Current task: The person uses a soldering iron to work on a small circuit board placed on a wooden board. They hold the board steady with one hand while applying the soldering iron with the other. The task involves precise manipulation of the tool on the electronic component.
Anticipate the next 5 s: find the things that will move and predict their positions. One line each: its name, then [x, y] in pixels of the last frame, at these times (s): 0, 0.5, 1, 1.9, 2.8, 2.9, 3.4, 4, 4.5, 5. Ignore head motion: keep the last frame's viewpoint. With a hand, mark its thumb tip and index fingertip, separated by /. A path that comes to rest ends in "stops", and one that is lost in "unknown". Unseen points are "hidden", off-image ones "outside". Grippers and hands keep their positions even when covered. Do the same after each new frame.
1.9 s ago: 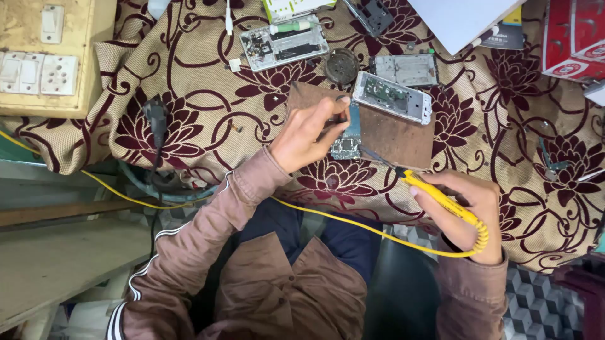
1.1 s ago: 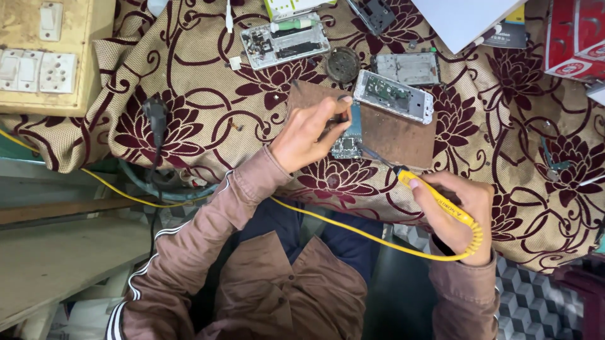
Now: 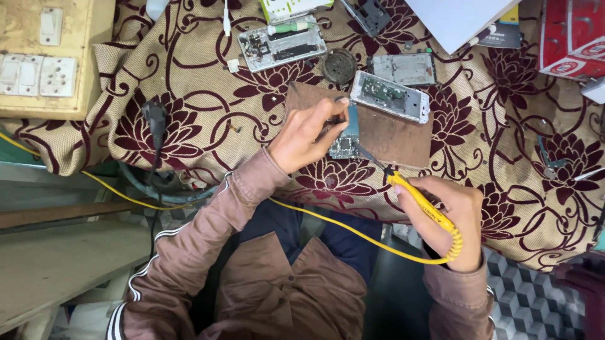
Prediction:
yellow soldering iron: [408, 188] [410, 189] [406, 185] [407, 193] [397, 155] [391, 142] [382, 124] [417, 173] [412, 185] [403, 160]
small blue circuit board: [345, 134] [346, 134] [347, 135] [345, 136] [342, 135] [341, 135] [343, 136] [347, 150] [348, 150] [347, 136]
left hand: [343, 127]/[344, 101] [343, 128]/[344, 98] [344, 128]/[345, 101] [345, 129]/[338, 93] [344, 127]/[343, 102] [342, 126]/[342, 101] [342, 128]/[344, 99] [347, 140]/[346, 110] [348, 140]/[350, 117] [342, 124]/[342, 95]
right hand: [399, 192]/[403, 186] [402, 192]/[408, 184] [400, 190]/[404, 179] [400, 189]/[406, 193] [391, 156]/[396, 145] [383, 139]/[389, 125] [372, 124]/[379, 124] [409, 171]/[416, 169] [405, 183]/[414, 173] [395, 161]/[402, 159]

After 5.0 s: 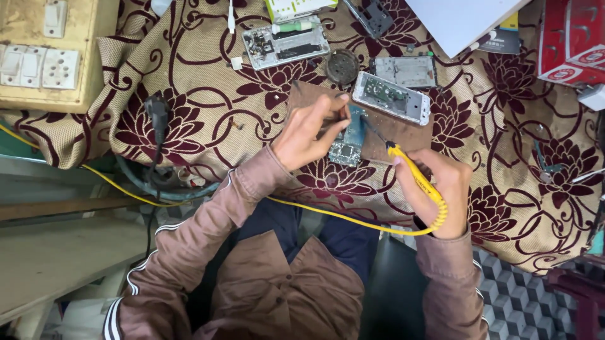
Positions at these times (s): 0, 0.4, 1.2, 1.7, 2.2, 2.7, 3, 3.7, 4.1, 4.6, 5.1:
yellow soldering iron: [406, 161] [412, 175] [411, 202] [407, 199] [402, 199] [404, 195] [403, 197] [403, 192] [412, 193] [410, 192] [399, 198]
right hand: [398, 162]/[404, 160] [406, 171]/[408, 168] [404, 199]/[409, 195] [399, 200]/[409, 194] [395, 198]/[401, 197] [393, 201]/[397, 198] [396, 197]/[402, 193] [395, 202]/[394, 196] [405, 192]/[409, 188] [402, 198]/[408, 185] [391, 199]/[396, 196]

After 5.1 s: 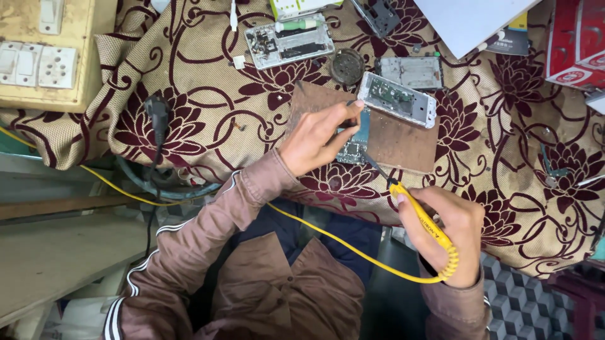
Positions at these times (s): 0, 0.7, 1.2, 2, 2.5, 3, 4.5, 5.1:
yellow soldering iron: [409, 201] [399, 204] [403, 203] [397, 199] [393, 196] [392, 202] [406, 197] [400, 199]
right hand: [401, 202]/[407, 199] [390, 204]/[395, 192] [395, 201]/[402, 197] [389, 197]/[396, 191] [384, 196]/[387, 190] [384, 200]/[388, 194] [400, 191]/[404, 191] [391, 197]/[397, 193]

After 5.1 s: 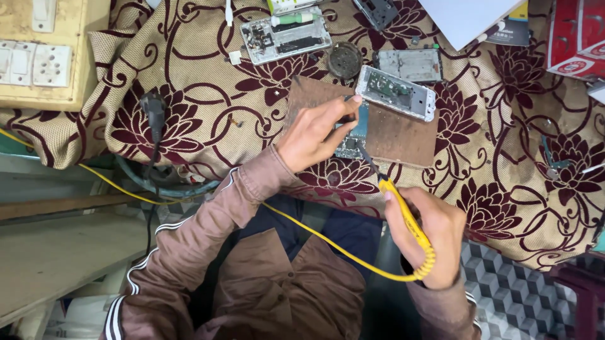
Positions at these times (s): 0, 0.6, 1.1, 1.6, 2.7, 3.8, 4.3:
right hand: [388, 197]/[395, 192] [384, 207]/[392, 204] [386, 204]/[394, 202] [388, 204]/[396, 200] [388, 207]/[395, 202] [386, 207]/[394, 207] [405, 191]/[411, 206]

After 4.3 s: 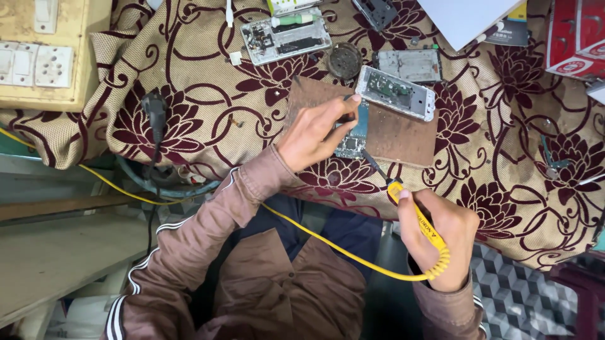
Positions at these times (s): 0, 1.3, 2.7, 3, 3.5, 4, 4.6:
right hand: [405, 192]/[411, 206] [393, 201]/[398, 201] [393, 196]/[398, 203] [389, 203]/[399, 201] [390, 201]/[400, 199] [389, 207]/[397, 200] [395, 197]/[401, 210]

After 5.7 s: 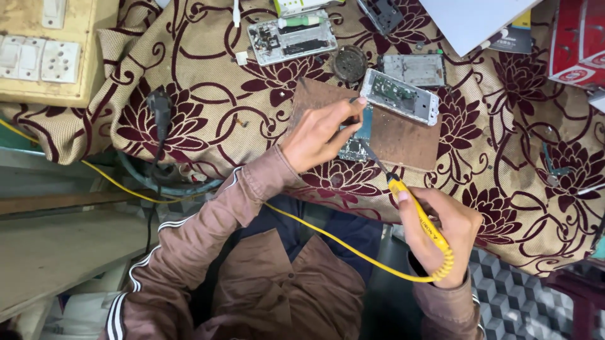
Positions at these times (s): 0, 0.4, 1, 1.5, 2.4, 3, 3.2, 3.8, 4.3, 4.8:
yellow soldering iron: [407, 198] [391, 195] [383, 208] [430, 209] [414, 215] [410, 214] [414, 212] [419, 202] [432, 199] [430, 199]
left hand: [357, 129]/[366, 98] [358, 130]/[366, 101] [362, 111]/[366, 79] [359, 121]/[362, 88] [356, 132]/[364, 101] stops
right hand: [404, 194]/[409, 188] [384, 193]/[391, 184] [372, 204]/[380, 197] [423, 203]/[429, 201] [409, 212]/[417, 207] [401, 215]/[408, 205] [411, 207]/[414, 209] [411, 203]/[418, 201] [430, 189]/[436, 203] [422, 194]/[427, 202]

